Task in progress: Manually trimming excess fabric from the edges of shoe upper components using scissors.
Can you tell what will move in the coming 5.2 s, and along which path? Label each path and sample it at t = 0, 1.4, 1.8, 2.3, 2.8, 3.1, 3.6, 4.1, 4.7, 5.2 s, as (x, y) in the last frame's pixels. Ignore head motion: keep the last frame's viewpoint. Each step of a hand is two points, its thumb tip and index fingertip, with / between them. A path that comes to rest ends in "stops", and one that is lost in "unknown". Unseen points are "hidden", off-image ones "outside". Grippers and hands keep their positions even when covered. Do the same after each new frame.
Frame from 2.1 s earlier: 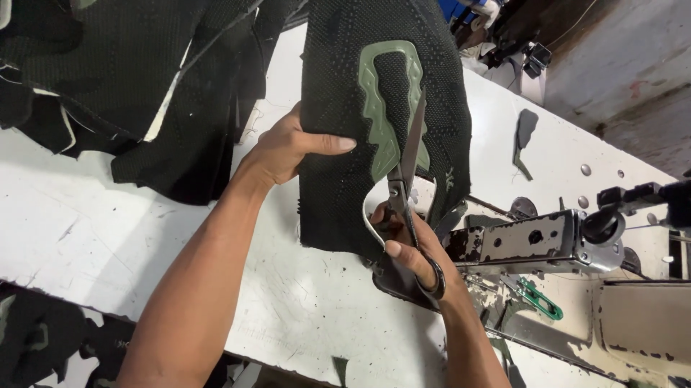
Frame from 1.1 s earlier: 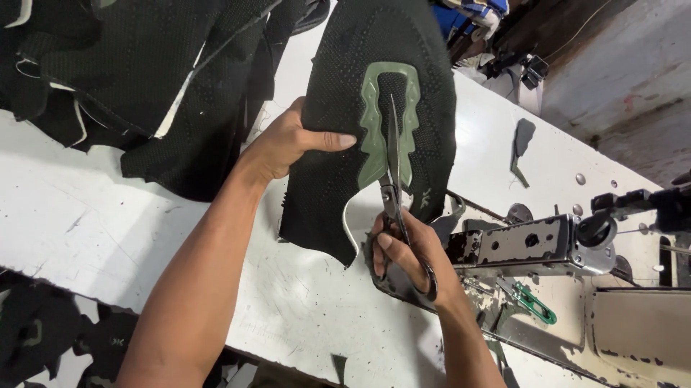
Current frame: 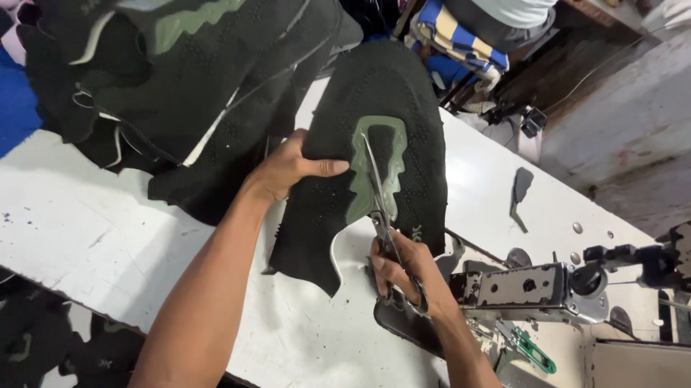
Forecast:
large metal scissors: (382, 224) (389, 227) (390, 225) (389, 223) (387, 225) (390, 223) (383, 228) (387, 221) (388, 224) (385, 198)
black knit shoe upper with green trim: (373, 167) (379, 168) (378, 161) (384, 169) (380, 174) (381, 177) (375, 180) (375, 177) (371, 183) (369, 183)
left hand: (342, 173)/(343, 146) (361, 173)/(360, 157) (360, 173)/(360, 166) (356, 176)/(343, 139) (354, 186)/(360, 163) (356, 188)/(359, 166) (358, 177)/(353, 167) (359, 173)/(360, 163) (357, 169)/(354, 162) (361, 163)/(361, 160)
right hand: (375, 262)/(374, 261) (367, 253)/(369, 249) (367, 252)/(368, 251) (372, 257)/(374, 253) (371, 258)/(370, 253) (366, 256)/(367, 251) (361, 260)/(357, 241) (365, 258)/(362, 245) (376, 260)/(375, 246) (359, 236)/(363, 204)

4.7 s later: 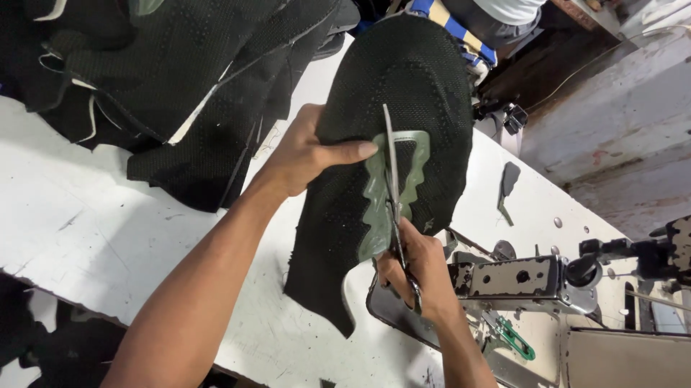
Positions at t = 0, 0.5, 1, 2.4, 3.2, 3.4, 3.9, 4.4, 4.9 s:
large metal scissors: (395, 216) (395, 189) (382, 171) (395, 147) (398, 148) (390, 157) (406, 142) (403, 143) (413, 153)
black knit shoe upper with green trim: (383, 172) (382, 172) (376, 164) (396, 175) (404, 179) (393, 182) (419, 175) (422, 175) (433, 176)
left hand: (371, 157)/(366, 149) (375, 150)/(374, 147) (361, 132)/(361, 110) (369, 142)/(365, 112) (369, 142)/(366, 121) (365, 135)/(362, 119) (374, 143)/(371, 130) (360, 131)/(357, 118) (362, 145)/(363, 103)
right hand: (382, 253)/(380, 238) (368, 227)/(371, 195) (362, 218)/(364, 188) (351, 215)/(352, 204) (365, 233)/(364, 227) (360, 208)/(360, 203) (358, 205)/(358, 204) (368, 217)/(365, 220) (375, 209)/(374, 221)

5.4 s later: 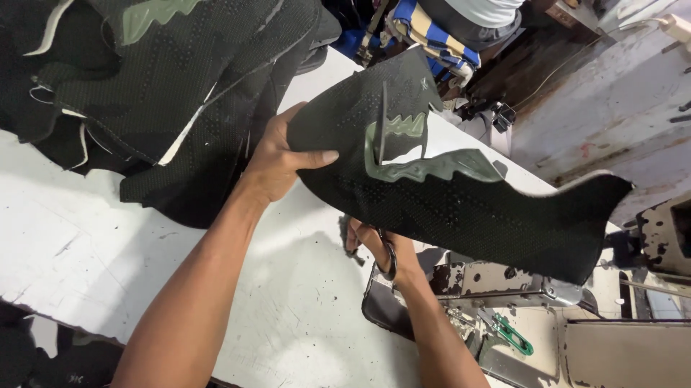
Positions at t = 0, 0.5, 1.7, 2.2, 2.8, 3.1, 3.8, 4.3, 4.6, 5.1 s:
large metal scissors: (380, 156) (370, 174) (377, 158) (372, 156) (365, 151) (367, 150) (373, 156) (381, 164) stops
black knit shoe upper with green trim: (410, 175) (400, 190) (384, 169) (369, 159) (355, 141) (353, 140) (355, 141) (361, 144) stops
left hand: (333, 156)/(335, 117) (331, 169)/(342, 135) (351, 160)/(357, 140) (352, 150)/(353, 125) (339, 140)/(336, 126) (335, 138)/(332, 122) (342, 145)/(341, 132) (348, 150)/(346, 140) (348, 154)/(346, 149) (345, 148)/(344, 140)
right hand: (359, 224)/(356, 230) (348, 233)/(350, 239) (357, 235)/(364, 223) (352, 237)/(361, 233) (337, 226)/(331, 244) (341, 235)/(342, 239) (361, 242)/(365, 231) (367, 248)/(365, 245) stops

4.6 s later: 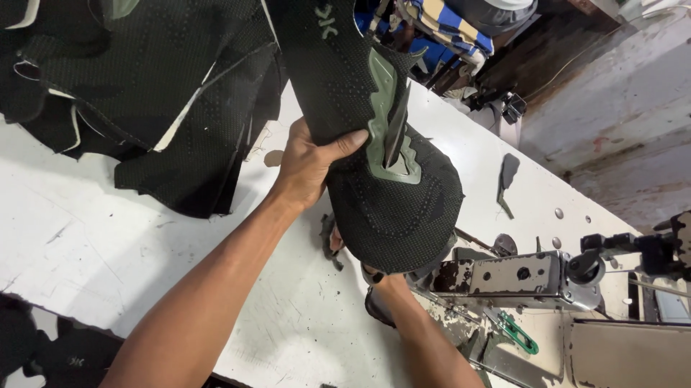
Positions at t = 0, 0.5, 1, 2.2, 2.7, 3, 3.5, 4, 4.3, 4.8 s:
large metal scissors: (390, 154) (391, 154) (380, 159) (386, 165) (386, 170) (388, 173) (396, 181) (440, 313) (489, 344) (435, 247)
black knit shoe upper with green trim: (376, 131) (373, 135) (365, 138) (375, 148) (377, 154) (382, 157) (387, 166) (377, 151) (372, 171) (368, 203)
left hand: (362, 141)/(360, 135) (360, 134)/(358, 126) (348, 132)/(341, 103) (358, 139)/(352, 115) (359, 143)/(358, 117) (363, 148)/(359, 119) (368, 151)/(367, 126) (355, 128)/(368, 111) (350, 126)/(371, 118) (364, 169)/(375, 138)
right hand: (373, 239)/(371, 234) (372, 236)/(370, 230) (371, 235)/(369, 226) (378, 272)/(375, 263) (387, 274)/(384, 266) (383, 260)/(380, 251) (376, 254)/(372, 244) (446, 336)/(421, 337) outside/(455, 358) (430, 292)/(416, 284)

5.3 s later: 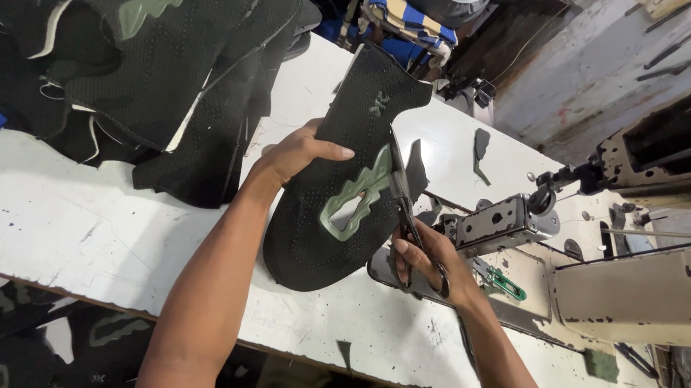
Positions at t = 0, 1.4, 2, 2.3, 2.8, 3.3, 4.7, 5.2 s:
large metal scissors: (405, 207) (405, 233) (397, 235) (396, 234) (407, 232) (405, 223) (406, 236) (394, 252)
black knit shoe upper with green trim: (348, 185) (392, 74) hidden hidden hidden hidden hidden hidden
black knit shoe upper with green trim: (151, 32) (151, 32) (151, 32) (177, 33) (200, 55) hidden (369, 101) (365, 102)
left hand: (344, 156)/(348, 131) (367, 84)/(345, 61) outside (135, 7)/outside (163, 46)/outside unknown
right hand: (397, 237)/(396, 246) (389, 256)/(380, 257) (380, 258)/(375, 256) (379, 255)/(375, 252) (392, 247)/(384, 250) (398, 262)/(381, 240) (401, 240)/(372, 234) (380, 227)/(367, 240)

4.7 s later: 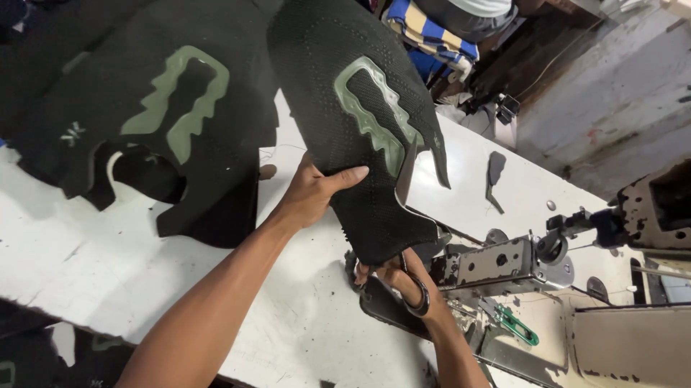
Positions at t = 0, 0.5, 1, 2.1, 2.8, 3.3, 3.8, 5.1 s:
large metal scissors: (402, 264) (390, 279) (395, 283) (396, 225) (383, 229) (386, 234) (380, 240) (374, 234)
black knit shoe upper with green trim: (369, 119) (368, 117) (370, 120) (365, 127) (365, 149) (376, 159) (374, 169) (360, 173)
left hand: (364, 173)/(367, 161) (365, 175)/(368, 163) (364, 180)/(367, 172) (346, 172)/(351, 150) (338, 167)/(343, 148) (345, 177)/(352, 160) (337, 185)/(344, 156) (345, 180)/(343, 156)
right hand: (394, 270)/(367, 258) (376, 252)/(363, 263) (380, 248)/(371, 258) (403, 263)/(381, 257) (378, 263)/(375, 266) (377, 266)/(370, 265) (376, 281)/(365, 269) (355, 263)/(351, 252)

